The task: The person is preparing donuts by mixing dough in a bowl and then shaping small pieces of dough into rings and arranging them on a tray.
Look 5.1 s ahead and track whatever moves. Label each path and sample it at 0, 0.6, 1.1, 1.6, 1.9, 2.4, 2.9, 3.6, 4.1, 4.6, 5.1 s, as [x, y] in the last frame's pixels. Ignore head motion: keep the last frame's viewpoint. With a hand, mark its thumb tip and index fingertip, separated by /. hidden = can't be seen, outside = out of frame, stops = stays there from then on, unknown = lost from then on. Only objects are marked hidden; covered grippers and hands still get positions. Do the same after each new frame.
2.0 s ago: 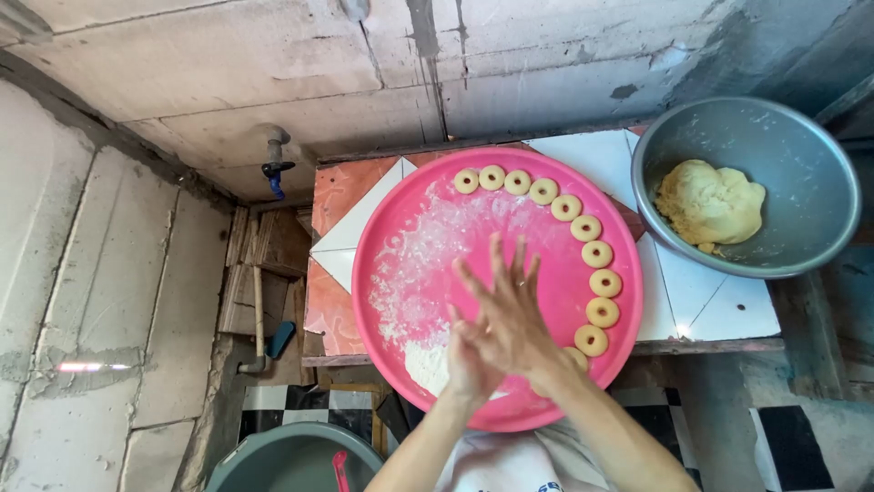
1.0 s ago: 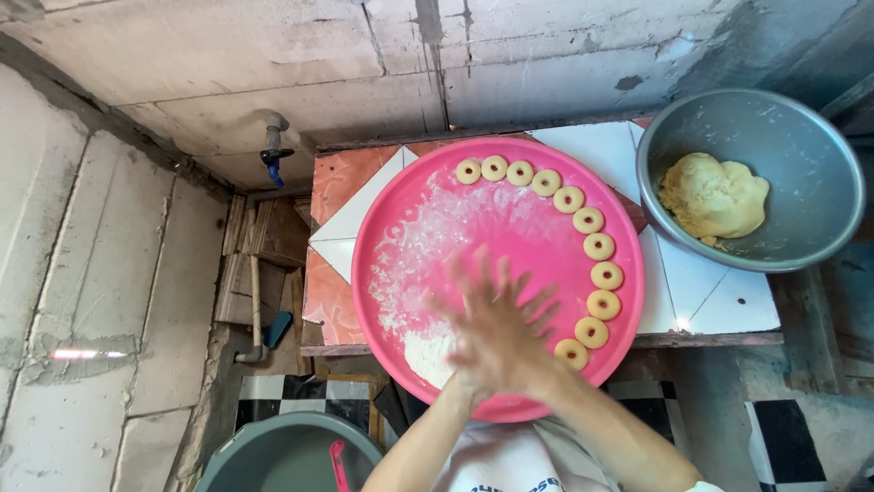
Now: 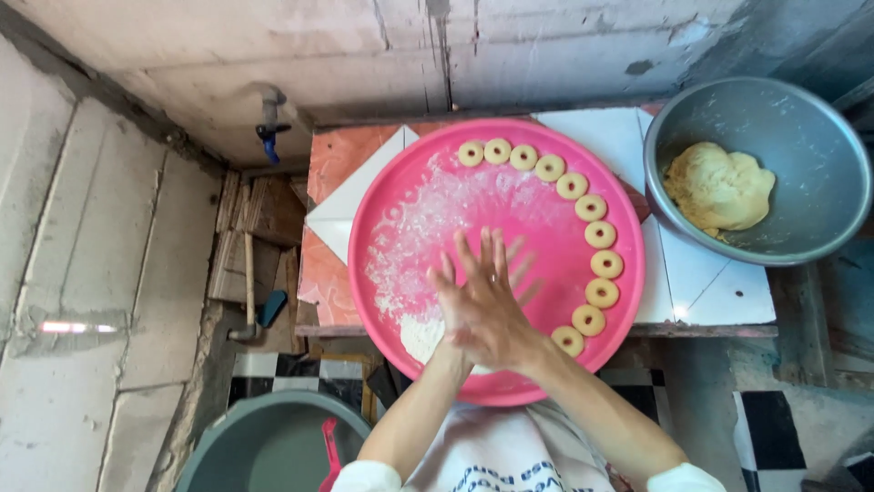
small piece of yellow donut dough: [484, 308] [471, 307] [473, 313] [470, 331] [474, 333] [460, 310] [459, 316] [467, 334] [462, 320] [469, 326] [472, 327]
left hand: [444, 351]/[425, 264] [412, 260]/[478, 228] [418, 267]/[484, 228] [416, 268]/[478, 227] [408, 270]/[472, 226] [395, 262]/[468, 224] [408, 264]/[469, 233] [409, 274]/[478, 237] [404, 270]/[476, 236] [417, 277]/[490, 251] [422, 283]/[483, 247]
right hand: [450, 302]/[453, 235] [532, 256]/[542, 221] [470, 263]/[498, 214] [455, 281]/[480, 218] [460, 275]/[475, 217] [461, 327]/[460, 280] [448, 348]/[453, 322] [457, 279]/[461, 234] [461, 346]/[456, 293] [466, 332]/[462, 313] [466, 264]/[472, 235]

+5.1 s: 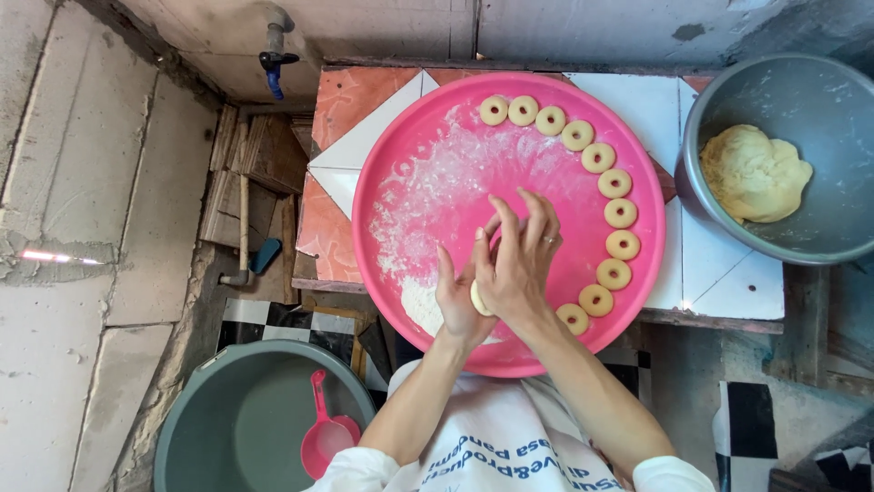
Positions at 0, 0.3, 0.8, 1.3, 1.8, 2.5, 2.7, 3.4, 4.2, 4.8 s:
small piece of yellow donut dough: [482, 297] [478, 290] [483, 297] [468, 281] [484, 274] [492, 278] [490, 277] [492, 284] stops
left hand: [433, 246]/[501, 213] [432, 243]/[496, 214] [431, 247]/[503, 212] [396, 232]/[478, 190] [472, 297]/[494, 204] [525, 296]/[520, 251] [523, 280]/[510, 253] [526, 290]/[511, 258] stops
right hand: [481, 229]/[492, 199] [487, 233]/[495, 196] [484, 231]/[494, 182] [489, 257]/[485, 232] [488, 271]/[506, 243] [484, 283]/[501, 238] [485, 278]/[502, 235] [485, 279]/[498, 239] [482, 297]/[492, 249] [488, 289]/[502, 239]

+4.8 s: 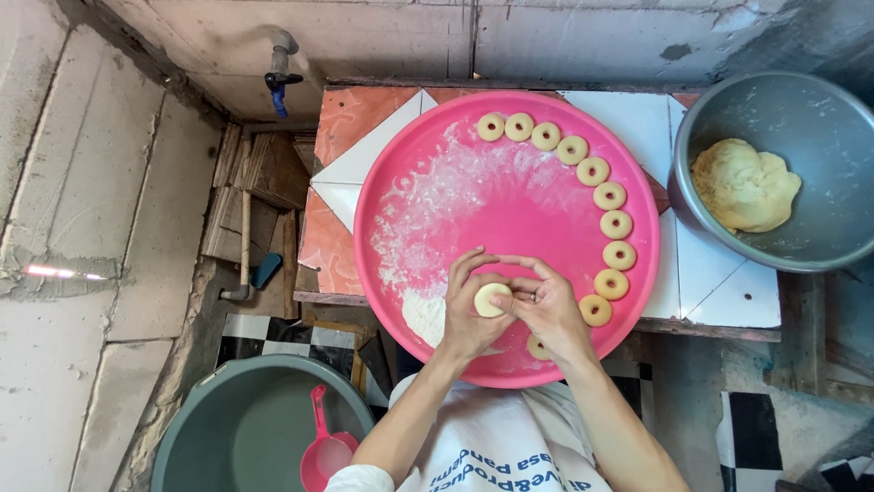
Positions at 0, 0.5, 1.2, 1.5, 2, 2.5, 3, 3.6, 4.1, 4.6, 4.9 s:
small piece of yellow donut dough: [492, 299] [492, 293] [489, 293] [491, 293] [491, 321] [486, 324] [476, 327] [483, 332] [482, 334] [488, 344] [493, 341]
left hand: [526, 302]/[508, 279] [521, 297]/[505, 272] [520, 301]/[505, 277] [523, 311]/[501, 272] [421, 274]/[481, 246] [429, 283]/[492, 257] [423, 282]/[487, 258] [434, 284]/[502, 265] [431, 290]/[513, 268] [482, 323]/[544, 301] [505, 338]/[551, 305]
right hand: [487, 303]/[500, 254] [485, 292]/[498, 247] [480, 294]/[493, 250] [485, 295]/[499, 253] [495, 328]/[501, 308] [483, 342]/[492, 319] [494, 365]/[493, 335] [497, 364]/[494, 335] [513, 363]/[490, 345] [511, 376]/[479, 343] [504, 390]/[477, 340]

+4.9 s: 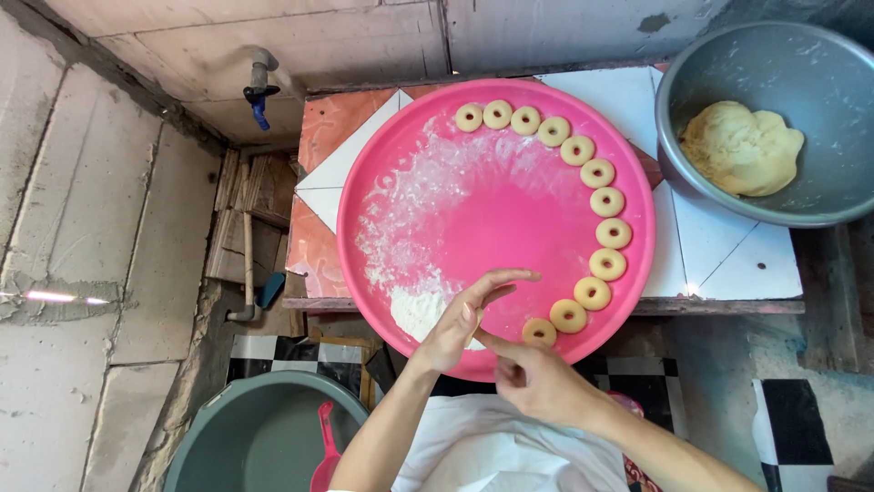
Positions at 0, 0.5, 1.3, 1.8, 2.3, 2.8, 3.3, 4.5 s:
small piece of yellow donut dough: [475, 323] hidden hidden [474, 366] [479, 348] [481, 346] [483, 343] [522, 323]
left hand: [472, 307]/[530, 276] [477, 326]/[537, 292] [477, 377]/[546, 330] [459, 371]/[538, 325] [474, 353]/[537, 314] [469, 355]/[534, 310] [483, 310]/[534, 298] [489, 315]/[502, 281]
right hand: [497, 379]/[465, 327] [494, 402]/[467, 336] [502, 391]/[464, 369] [495, 413]/[451, 366] [490, 393]/[455, 352] [502, 361]/[464, 351] [504, 343]/[490, 344] [523, 375]/[509, 353]

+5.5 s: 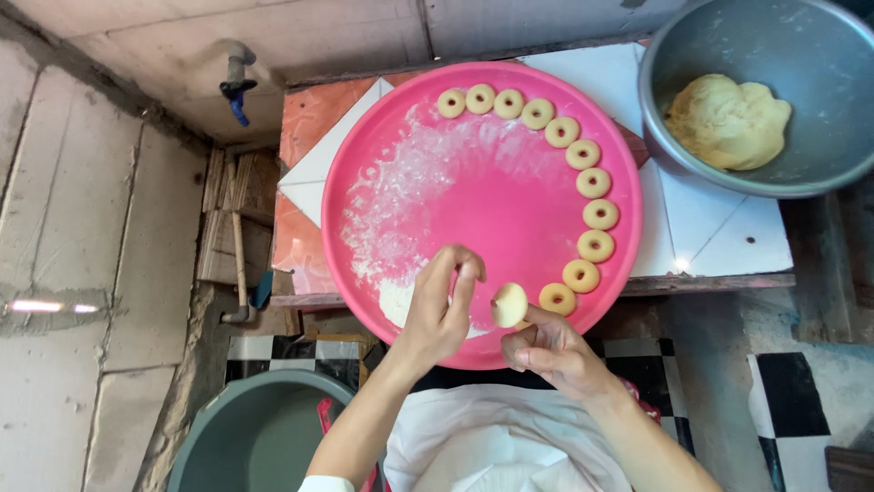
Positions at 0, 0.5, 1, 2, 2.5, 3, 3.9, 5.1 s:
small piece of yellow donut dough: [509, 305] [576, 304] [473, 277] [435, 261] [439, 248] [455, 269] [457, 274] hidden
left hand: [466, 263]/[483, 278] [718, 138]/[721, 91] [501, 254]/[507, 280] [398, 233]/[441, 228] [448, 258]/[444, 224] [426, 261]/[462, 242] [449, 258]/[472, 258] [468, 273]/[479, 271]
right hand: [521, 358]/[496, 301] [560, 355]/[553, 309] [495, 342]/[476, 266] [476, 339]/[496, 349] [483, 309]/[478, 277] [472, 303]/[464, 277] [487, 290]/[456, 275] [489, 304]/[450, 278]

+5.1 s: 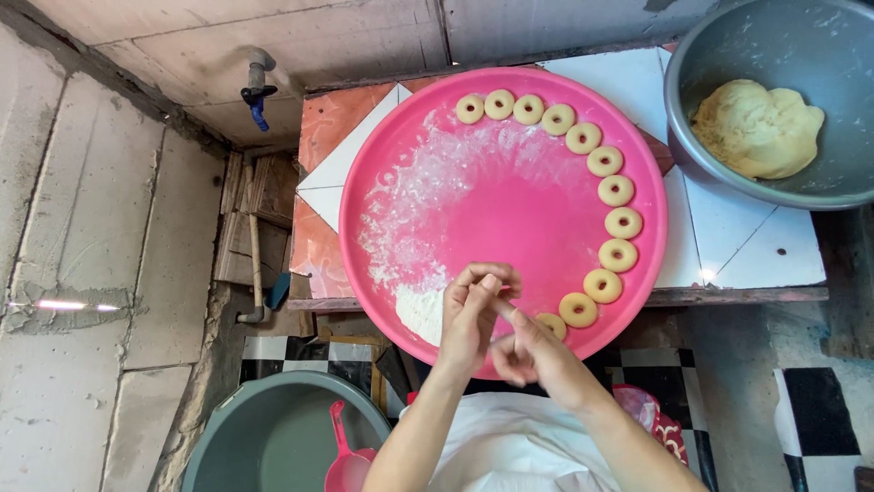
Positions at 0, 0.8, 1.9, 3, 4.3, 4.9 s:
left hand: [495, 280]/[506, 278] [460, 261]/[491, 269] [475, 269]/[497, 284] [502, 282]/[505, 289] [441, 263]/[484, 279] [466, 271]/[507, 278]
right hand: [517, 312]/[475, 284] [487, 328]/[484, 299] [500, 328]/[475, 298] [532, 309]/[471, 300] [495, 334]/[503, 335] [480, 326]/[481, 312]

